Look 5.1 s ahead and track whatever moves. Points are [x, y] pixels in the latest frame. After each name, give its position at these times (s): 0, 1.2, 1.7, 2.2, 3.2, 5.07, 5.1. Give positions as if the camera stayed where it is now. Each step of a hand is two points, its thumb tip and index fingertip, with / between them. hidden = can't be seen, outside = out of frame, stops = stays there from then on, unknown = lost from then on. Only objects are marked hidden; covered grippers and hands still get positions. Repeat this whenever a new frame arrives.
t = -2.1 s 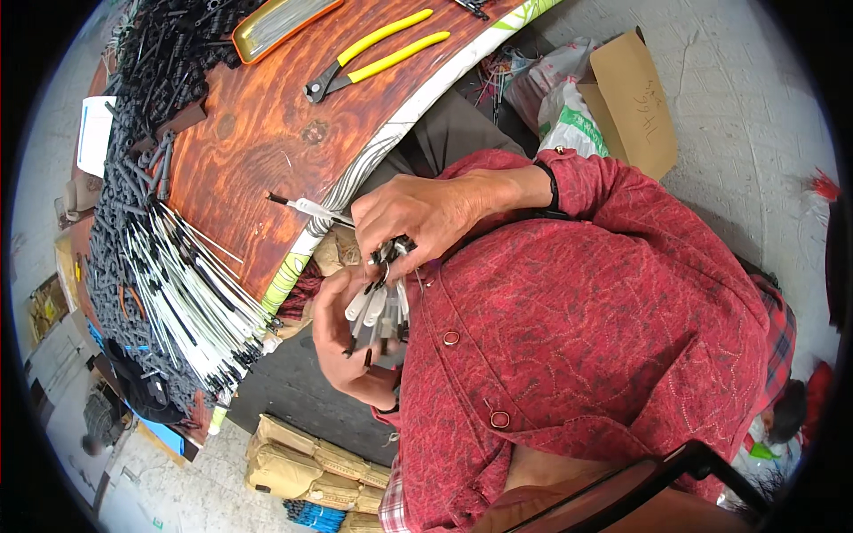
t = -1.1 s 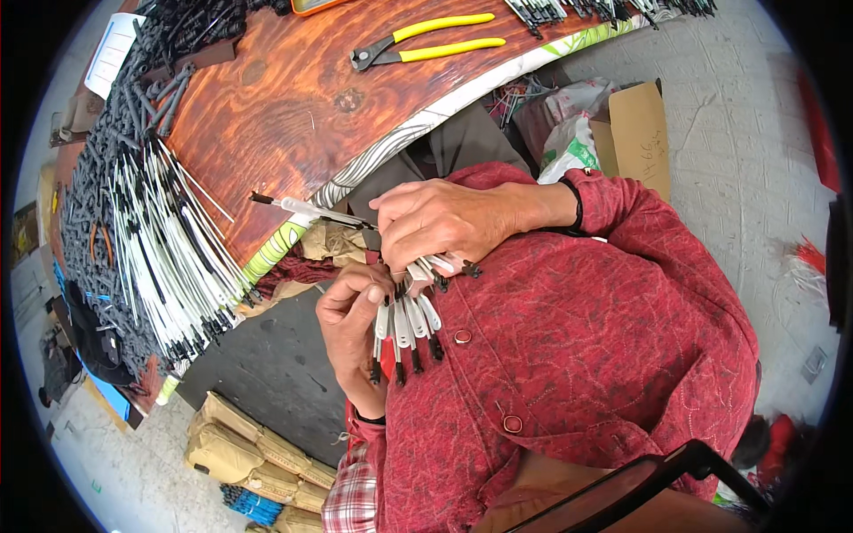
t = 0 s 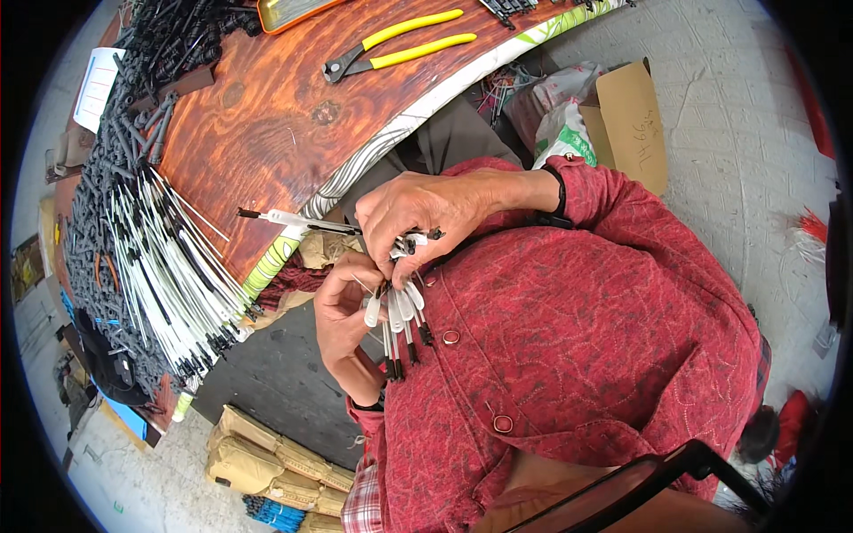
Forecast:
bundle of white umbrella ribs with black tips: [395, 282] [387, 283] [392, 287] [391, 281] [380, 266] stops
left hand: [392, 307]/[377, 278] [389, 295]/[364, 284] [393, 297]/[375, 287] [402, 293]/[376, 276] [370, 278]/[353, 277] [380, 290]/[364, 276] [378, 288]/[363, 275]
right hand: [405, 289]/[397, 272] [398, 285]/[392, 269] [405, 291]/[397, 273] [402, 284]/[392, 269] [377, 257]/[379, 239] [387, 268]/[370, 256] [382, 264]/[368, 251]

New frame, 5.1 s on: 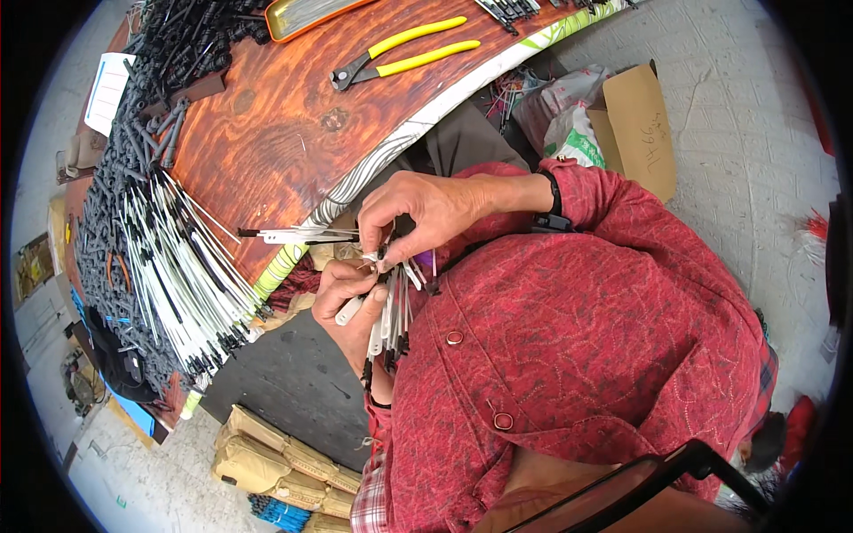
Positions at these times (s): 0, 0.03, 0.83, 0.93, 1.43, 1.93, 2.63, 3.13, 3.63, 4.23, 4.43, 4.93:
bundle of white umbrella ribs with black tips: [392, 273] [391, 272] [389, 274] [389, 273] [397, 276] [392, 274] [389, 277] [387, 276] [383, 274] [377, 277] [373, 277] [370, 272]
left hand: [390, 292]/[374, 278] [388, 290]/[373, 277] [386, 286]/[371, 274] [387, 292]/[372, 280] [409, 322]/[398, 304] [389, 312]/[372, 289] [385, 308]/[371, 282] [379, 306]/[362, 289] [378, 292]/[349, 267] [363, 286]/[344, 264] [361, 279]/[340, 261] [363, 272]/[340, 251]
right hand: [396, 271]/[380, 259] [392, 267]/[378, 254] [400, 278]/[388, 259] [411, 283]/[385, 261] [324, 245]/[306, 233] [350, 269]/[340, 263] [370, 273]/[360, 270] [368, 271]/[357, 268] [363, 270]/[357, 258] [368, 265]/[336, 242] [367, 285]/[335, 237] [354, 271]/[346, 241]

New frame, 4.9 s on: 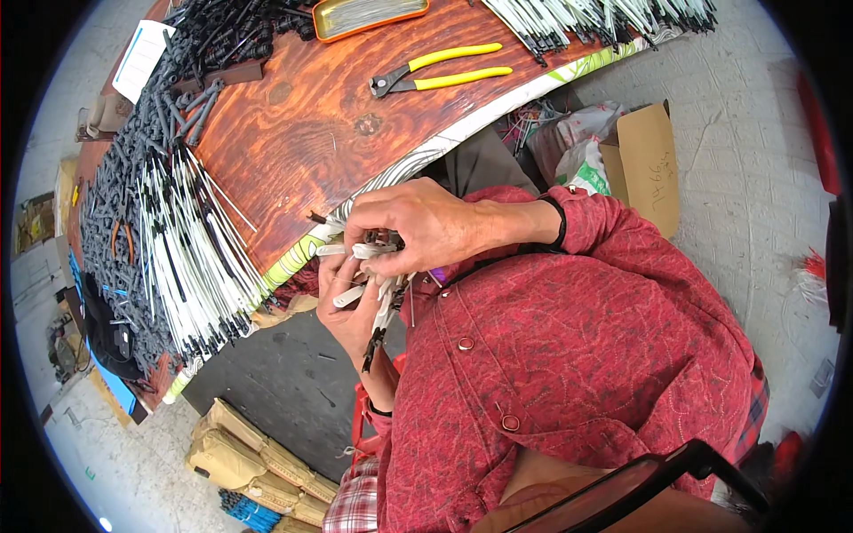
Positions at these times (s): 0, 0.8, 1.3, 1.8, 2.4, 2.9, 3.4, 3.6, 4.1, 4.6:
bundle of white umbrella ribs with black tips: [384, 273] [389, 271] [391, 274] [388, 272] [388, 273] [401, 273] [410, 288] [410, 289] [408, 288] [400, 271]
left hand: [375, 273]/[356, 250] [385, 272]/[361, 249] [386, 275]/[365, 253] [383, 278]/[365, 262] [372, 283]/[347, 260] [397, 303]/[377, 271] [417, 318]/[398, 284] [413, 318]/[396, 286] [404, 305]/[382, 291] [390, 274]/[374, 272]
right hand: [371, 269]/[365, 239] [374, 238]/[375, 228] [372, 238]/[378, 231] [378, 254]/[378, 237] [375, 263]/[372, 238] [435, 249]/[379, 206] [422, 286]/[364, 267] [425, 293]/[385, 276] [421, 296]/[405, 283] [404, 273]/[394, 261]

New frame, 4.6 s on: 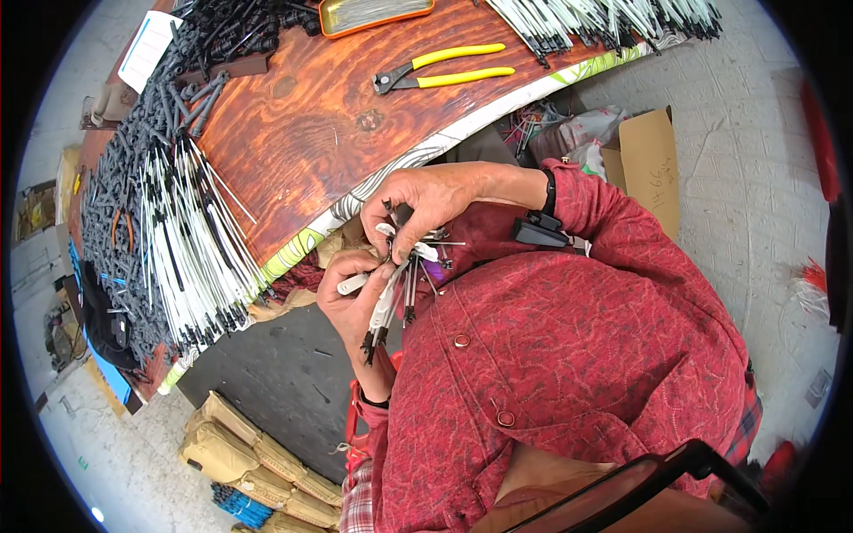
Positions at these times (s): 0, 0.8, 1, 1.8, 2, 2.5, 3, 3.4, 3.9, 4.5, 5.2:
bundle of white umbrella ribs with black tips: [397, 264] [404, 252] [423, 251] [391, 250] [397, 246] [421, 247] [415, 235] [418, 244] [424, 244] [423, 244] [432, 233]
left hand: [387, 267]/[371, 264] [392, 261]/[376, 247] [407, 258]/[395, 243] [383, 258]/[360, 252] [390, 256]/[369, 247] [408, 258]/[393, 251] [398, 247]/[392, 232] [410, 244]/[388, 243] [406, 262]/[395, 242] [405, 261]/[402, 245] [231, 77]/[233, 60]
right hand: [401, 266]/[392, 254] [407, 260]/[403, 241] [425, 263]/[424, 245] [396, 258]/[380, 245] [404, 253]/[389, 243] [424, 253]/[414, 243] [424, 241]/[411, 231] [427, 245]/[411, 237] [432, 248]/[420, 243] [429, 249]/[417, 243] [439, 232]/[427, 228]

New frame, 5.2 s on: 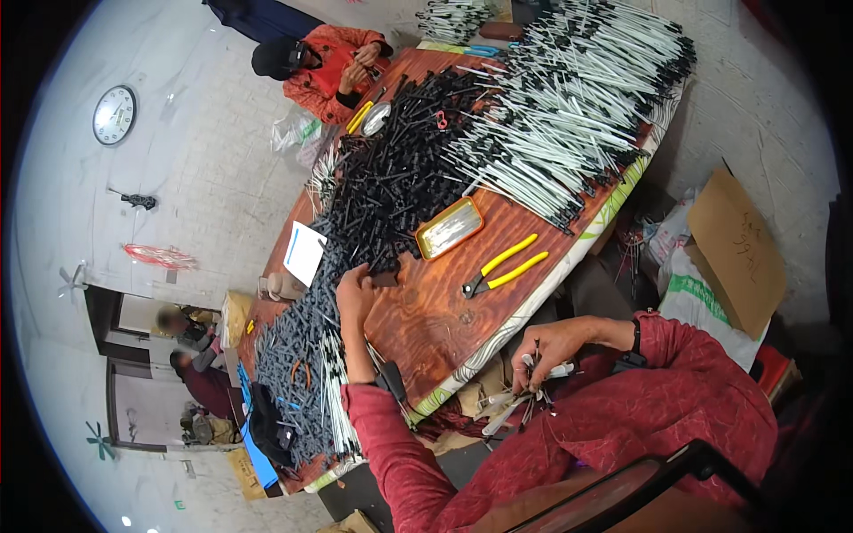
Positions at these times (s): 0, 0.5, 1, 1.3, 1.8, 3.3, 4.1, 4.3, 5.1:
bundle of white umbrella ribs with black tips: [532, 390] [524, 390] [523, 404] stops
dark plastic umbrella runner: hidden [365, 266] [491, 396] [488, 397] [471, 389] [498, 380] [504, 389] stops
left hand: [376, 277]/[374, 264] [363, 264]/[358, 262] [494, 405]/[497, 387] [488, 407]/[500, 385] [480, 396]/[482, 376] [498, 379]/[496, 368] [501, 387]/[503, 375] [502, 392]/[502, 375] [496, 396]/[501, 379]
right hand: [536, 389]/[529, 387] [539, 385]/[529, 383] [539, 399]/[527, 396] [527, 405]/[517, 401] [527, 404]/[515, 402] [525, 398]/[514, 394] stops

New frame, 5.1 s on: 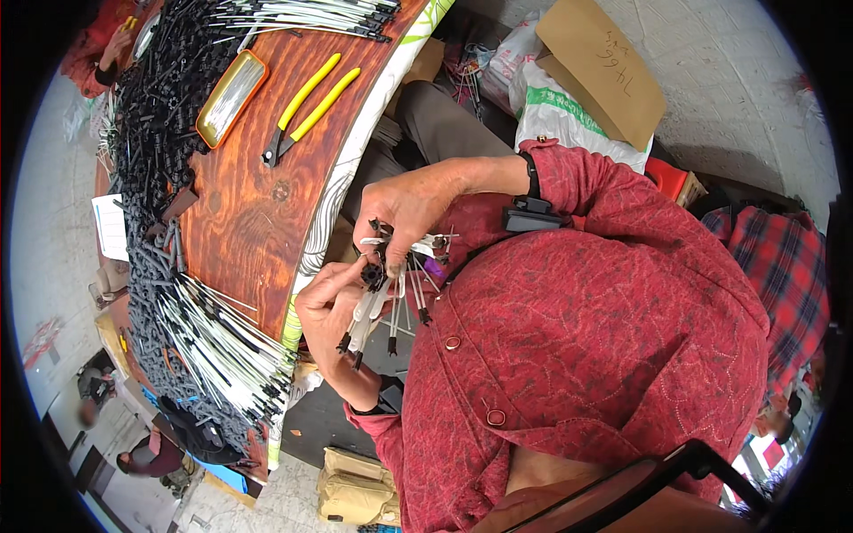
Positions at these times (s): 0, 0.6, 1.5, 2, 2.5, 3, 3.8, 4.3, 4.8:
left hand: [364, 284]/[359, 258] [368, 276]/[366, 264] [349, 284]/[361, 260] [367, 308]/[359, 253] [373, 297]/[361, 258] [377, 291]/[364, 260] [373, 289]/[356, 265] [371, 288]/[357, 259] [375, 301]/[362, 272]
right hand: [400, 277]/[384, 267] [400, 280]/[388, 263] [397, 273]/[384, 245] unknown

